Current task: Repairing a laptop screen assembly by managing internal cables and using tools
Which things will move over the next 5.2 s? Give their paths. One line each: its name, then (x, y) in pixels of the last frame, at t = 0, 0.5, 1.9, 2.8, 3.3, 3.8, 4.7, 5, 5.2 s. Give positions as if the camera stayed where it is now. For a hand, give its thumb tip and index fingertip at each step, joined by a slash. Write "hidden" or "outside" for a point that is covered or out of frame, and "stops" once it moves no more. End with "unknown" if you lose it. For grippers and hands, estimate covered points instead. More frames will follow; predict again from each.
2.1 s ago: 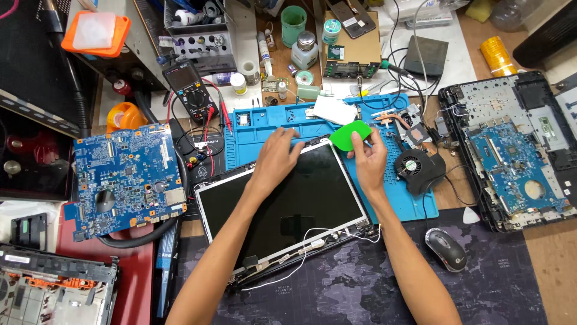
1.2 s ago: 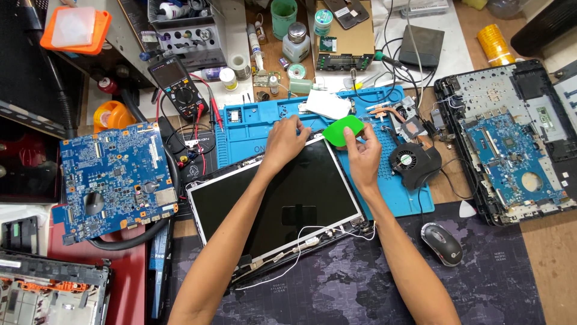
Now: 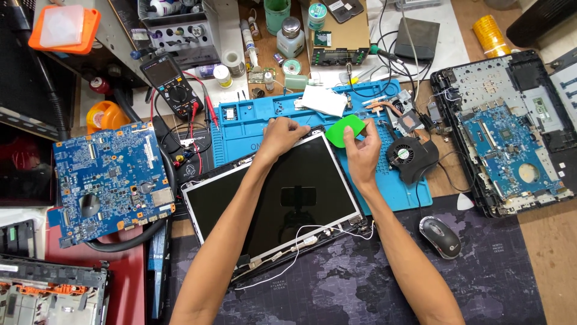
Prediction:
green plastic pry card: (343, 131) (333, 130) (335, 132) (332, 139) stops
left hand: (309, 129)/(301, 142) (305, 128)/(302, 140) (308, 129)/(303, 143) (307, 132)/(306, 139) (289, 138)/(294, 134) (246, 140)/(248, 129) (239, 130)/(242, 123) (238, 126)/(242, 120) (239, 124)/(241, 125)
right hand: (349, 128)/(352, 132) (335, 133)/(338, 134) (335, 130)/(335, 126) (342, 128)/(342, 123) (345, 127)/(342, 125) (348, 125)/(344, 124) (342, 126)/(348, 144) (345, 122)/(344, 143) (346, 123)/(345, 144)

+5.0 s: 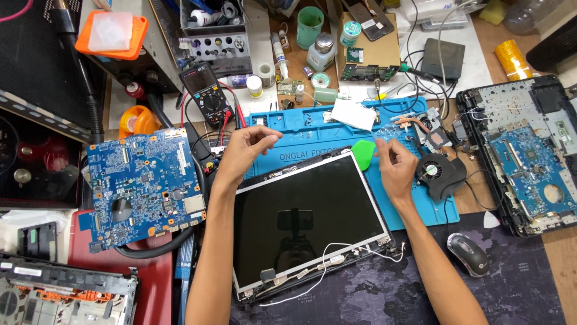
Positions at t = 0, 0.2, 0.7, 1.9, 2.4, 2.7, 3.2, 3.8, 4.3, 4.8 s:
dark-handled precision screwdriver: (187, 60) (187, 60) (187, 60) (187, 60) (187, 60) (187, 60) (186, 69) (270, 97) (367, 125) (373, 136)
left hand: (278, 137)/(281, 131) (279, 135)/(280, 137) (275, 131)/(276, 136) (213, 108)/(229, 115) (169, 110)/(196, 107) (168, 110)/(195, 107) (176, 109)/(201, 109) (255, 131)/(268, 143) (271, 143)/(272, 148) (270, 133)/(264, 152)
right hand: (379, 137)/(376, 158) (380, 138)/(376, 159) (379, 140)/(375, 160) (291, 115)/(297, 121) (206, 98)/(191, 80) (203, 86)/(175, 66) (209, 93)/(169, 71) (269, 87)/(263, 58) (388, 122)/(386, 118) (389, 138)/(394, 131)

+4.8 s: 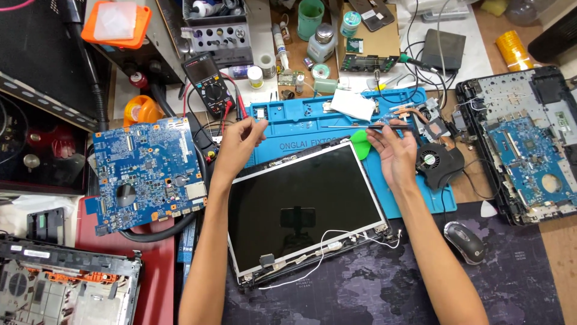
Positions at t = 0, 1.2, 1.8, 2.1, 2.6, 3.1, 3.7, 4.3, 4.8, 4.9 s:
left hand: (268, 121)/(263, 140) (300, 162)/(298, 145) (294, 158)/(297, 148) (296, 122)/(303, 117) (302, 106)/(304, 109) (302, 107)/(301, 106) (312, 130)/(313, 132) stops

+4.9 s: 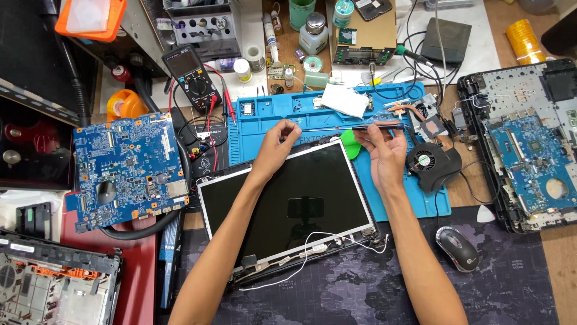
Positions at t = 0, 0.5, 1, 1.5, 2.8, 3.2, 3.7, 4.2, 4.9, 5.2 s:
dark-handled precision screwdriver: (355, 127) (359, 126) (365, 123) stops
left hand: (300, 128)/(301, 133) (301, 129)/(305, 129) (320, 136)/(314, 135) (324, 136)/(312, 141) (298, 105)/(297, 104) (296, 96)/(296, 93) (280, 114)/(300, 105) stops
right hand: (371, 127)/(377, 123) (379, 126)/(384, 120) (389, 124)/(394, 119) (391, 123)/(395, 118) (383, 124)/(390, 118) stops

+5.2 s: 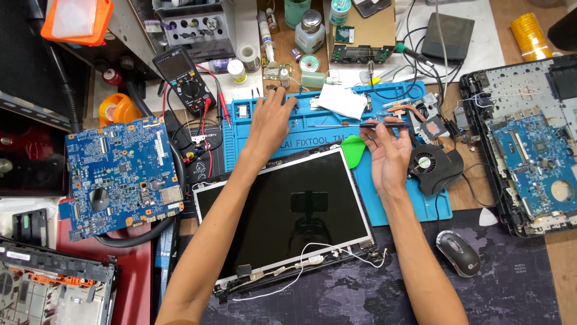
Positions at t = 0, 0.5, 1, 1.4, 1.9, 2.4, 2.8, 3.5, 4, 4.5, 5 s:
dark-handled precision screwdriver: (361, 125) (361, 125) (361, 126) (359, 128) (358, 128) (357, 129) (359, 129) (367, 124) (393, 125) (405, 149) (423, 189)
laptop screen assembly: (284, 218) (284, 218) (284, 218) (284, 218) (284, 218) (284, 218) (284, 218) (284, 218) (282, 219) (278, 224) (272, 240)
left hand: (274, 113)/(295, 103) (289, 102)/(302, 97) (291, 101)/(298, 92) (310, 129)/(306, 122) (306, 134)/(300, 128) (307, 135)/(302, 128) (308, 131)/(302, 120) (332, 158)/(327, 148) (336, 150)/(334, 148) (345, 156)/(342, 156) (347, 177)/(346, 175)
right hand: (381, 125)/(388, 119) (380, 126)/(388, 119) (381, 126)/(388, 120) (377, 129)/(385, 122) (377, 129)/(385, 122) (375, 129)/(384, 122) (377, 128)/(385, 123) (391, 127)/(396, 121) (418, 129)/(422, 124) (434, 153)/(441, 145) (453, 194)/(460, 184)

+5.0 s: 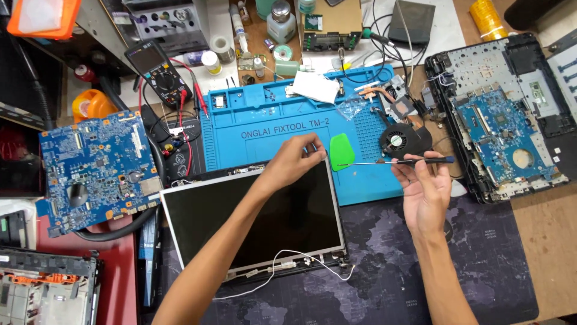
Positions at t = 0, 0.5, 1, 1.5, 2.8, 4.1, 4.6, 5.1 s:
dark-handled precision screwdriver: (395, 162) (403, 156) (395, 153) (394, 154) (392, 146) (386, 144) (409, 151) (358, 200)
laptop screen assembly: (255, 222) (263, 222) (269, 217) (269, 216) (263, 218) (259, 222) stops
left hand: (323, 155)/(322, 153) (331, 157)/(329, 156) (335, 157)/(331, 156) (333, 156)/(331, 154) (326, 155)/(325, 155) stops
right hand: (422, 163)/(429, 154) (430, 155)/(437, 145) (420, 152)/(425, 143) (418, 152)/(423, 144) (433, 139)/(449, 135) (428, 135)/(442, 133) (442, 135)/(463, 123) (338, 204)/(334, 196)

